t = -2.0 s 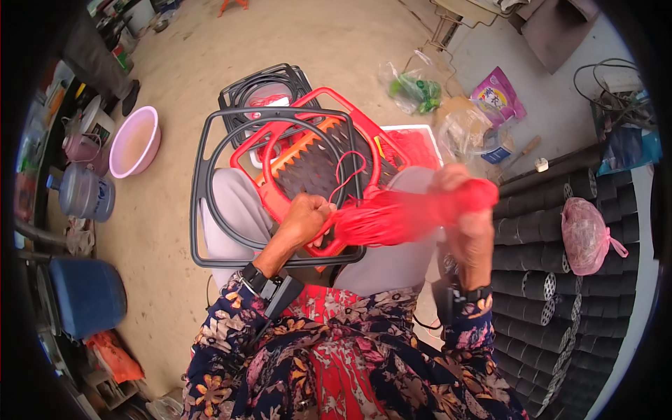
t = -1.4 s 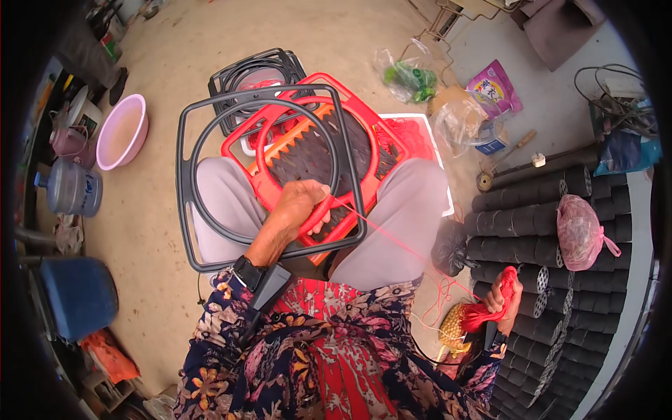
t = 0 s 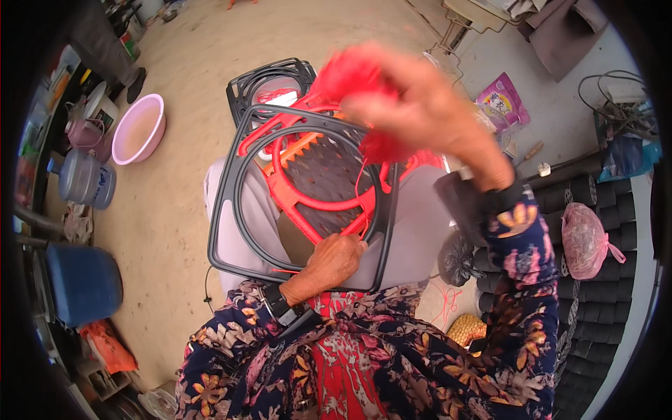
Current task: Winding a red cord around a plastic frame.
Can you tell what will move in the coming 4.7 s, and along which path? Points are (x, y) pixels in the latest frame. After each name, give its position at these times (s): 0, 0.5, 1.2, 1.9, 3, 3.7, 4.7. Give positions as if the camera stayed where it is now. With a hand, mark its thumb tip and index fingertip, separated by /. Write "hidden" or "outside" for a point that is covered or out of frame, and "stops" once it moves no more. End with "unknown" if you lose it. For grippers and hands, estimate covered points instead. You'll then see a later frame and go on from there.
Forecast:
black plastic frame with round opening: (303, 199) (308, 198) (275, 179) (282, 183) (301, 184) (311, 195) (303, 192)
bundle of red cord: (362, 100) (340, 185) (335, 191) (382, 236) (558, 228) (477, 39) (335, 185)
left hand: (364, 244)/(353, 250) (371, 246)/(359, 251) (333, 202)/(325, 215) (339, 198)/(335, 219) (363, 232)/(352, 239) (366, 249)/(354, 248) (365, 232)/(354, 240)
right hand: (351, 107)/(340, 77) (352, 224)/(332, 219) (346, 236)/(339, 232) (438, 214)/(409, 218) (616, 179)/(593, 175) outside (359, 196)/(353, 190)

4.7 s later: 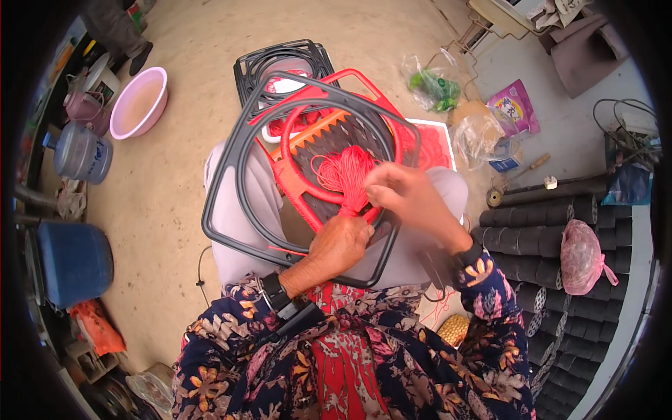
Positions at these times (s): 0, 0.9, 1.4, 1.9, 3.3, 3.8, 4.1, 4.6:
black plastic frame with round opening: (311, 181) (286, 167) (287, 170) (288, 168) (313, 190) (282, 171) stops
bundle of red cord: (349, 178) (352, 213) (460, 269) (497, 294) (354, 175) (349, 186) (348, 188) (352, 217)
left hand: (373, 229)/(360, 236) (344, 189)/(342, 202) (346, 196)/(344, 211) (348, 191)/(349, 198) (374, 242)/(363, 249) (348, 197)/(342, 212) (337, 188)/(334, 204) (341, 188)/(341, 204)
right hand: (373, 192)/(366, 185) (368, 234)/(359, 207) (504, 225)/(486, 234) (520, 263)/(506, 272) (343, 218)/(329, 202) (356, 230)/(350, 221) (350, 227)/(344, 220) (364, 244)/(352, 221)

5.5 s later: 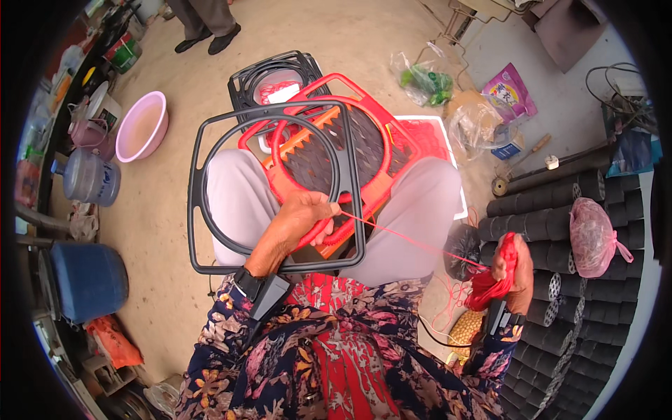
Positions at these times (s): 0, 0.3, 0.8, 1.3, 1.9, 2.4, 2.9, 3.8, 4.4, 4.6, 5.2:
black plastic frame with round opening: (274, 187) (277, 183) (312, 191) (308, 193) (289, 169) (285, 176) (286, 179) (285, 181) (295, 193) stops
bundle of red cord: (497, 276) (525, 218) (487, 75) (358, 171) (355, 189) (343, 213) (352, 207) (535, 267) (400, 92) (341, 79) (312, 82)
left hand: (335, 203)/(332, 217) (339, 217)/(329, 230) (368, 246)/(353, 249) (371, 241)/(356, 246) (349, 203)/(341, 215) (344, 195)/(342, 210) (350, 207)/(358, 211) (352, 223)/(350, 226) (356, 240)/(349, 240) (359, 238)/(350, 239) (360, 235)/(346, 240)
right hand: (521, 233)/(504, 248) (587, 158)/(557, 164) unknown

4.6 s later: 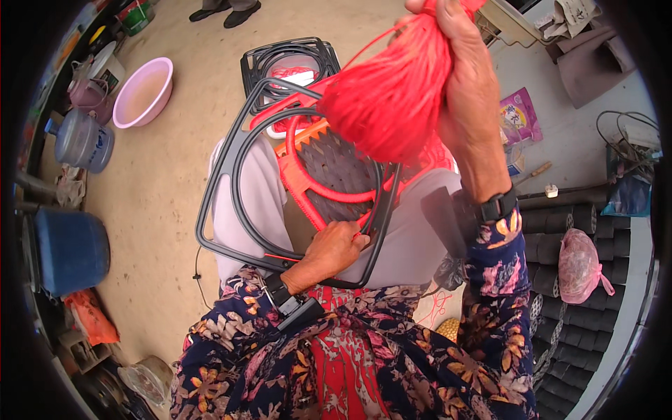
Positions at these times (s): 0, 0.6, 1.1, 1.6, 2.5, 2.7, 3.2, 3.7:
black plastic frame with round opening: (304, 186) (302, 185) (301, 184) (308, 184) (278, 155) (279, 161) stops
bundle of red cord: (397, 84) (361, 79) (335, 100) (351, 176) (335, 189) (345, 185) (348, 196) (461, 266)
left hand: (364, 239)/(354, 239) (365, 236)/(349, 239) (362, 232)/(349, 237) (369, 234)/(356, 237) (343, 183)/(334, 199) (346, 187)/(335, 205) (336, 194)/(337, 208) (343, 186)/(342, 204)
right hand: (448, 3)/(412, 9) (366, 34)/(357, 22) (339, 126)/(329, 92) (361, 201)/(343, 197) (348, 224)/(345, 217) (351, 229)/(344, 219) (349, 200)/(357, 189) (493, 219)/(469, 230)

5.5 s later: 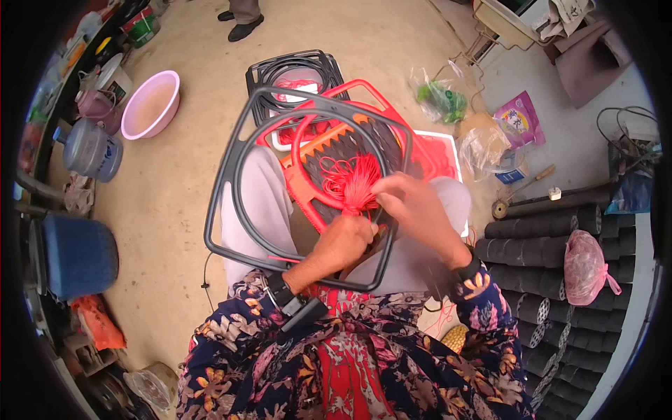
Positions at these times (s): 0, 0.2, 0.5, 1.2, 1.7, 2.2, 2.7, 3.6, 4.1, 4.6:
black plastic frame with round opening: (309, 188) (294, 172) (287, 171) (281, 171) (284, 175) (287, 173) (296, 178) (311, 201) stops
bundle of red cord: (355, 185) (349, 190) (352, 195) (351, 203) (352, 200) (460, 248) (490, 265) (349, 134) (414, 138) (333, 179)
left hand: (372, 230)/(366, 237) (364, 200)/(359, 218) (348, 199)/(343, 210) (348, 186)/(336, 199) (335, 195)/(342, 202) (350, 193)/(344, 204) (360, 213)/(356, 218) (374, 242)/(361, 257) (368, 237)/(369, 252) (375, 243)/(368, 259)
right hand: (383, 209)/(374, 196) (378, 225)/(377, 219) (357, 230)/(356, 226) (353, 224)/(346, 211) (358, 200)/(355, 184) (494, 211)/(468, 215) (512, 237)/(487, 242) (352, 146)/(342, 113) (406, 83)/(388, 68) (352, 173)/(326, 157)

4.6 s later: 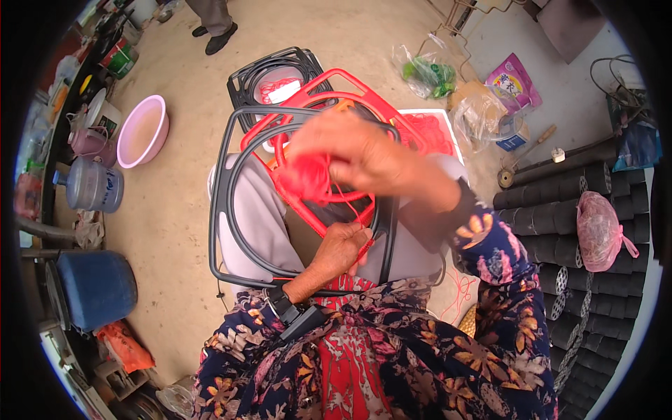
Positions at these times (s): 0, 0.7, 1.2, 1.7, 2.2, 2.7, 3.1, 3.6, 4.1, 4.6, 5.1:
black plastic frame with round opening: (301, 203) (295, 190) (290, 174) (293, 173) (301, 172) (298, 173) (297, 174) (296, 174) (293, 175) stops
bundle of red cord: (308, 176) (336, 170) (336, 174) (337, 169) (344, 175) (342, 175) (341, 177) (352, 205) (347, 216) (349, 220) (363, 216)
left hand: (371, 231)/(367, 249) (361, 216)/(354, 236) (355, 191)/(348, 209) (359, 192)/(349, 200) (367, 193)/(357, 198) (362, 193)/(353, 200) (361, 194)/(353, 200) (359, 198)/(349, 204) (355, 199)/(347, 208) (351, 194)/(342, 206) (352, 185)/(351, 197)
right hand: (328, 166)/(295, 156) (352, 192)/(344, 189) (349, 235)/(367, 222) (357, 224)/(368, 214) (367, 229)/(381, 218) (363, 224)/(377, 211) (363, 231)/(361, 211) (373, 235)/(391, 224) (363, 223)/(361, 222) (363, 247)/(359, 212) (365, 239)/(367, 205)

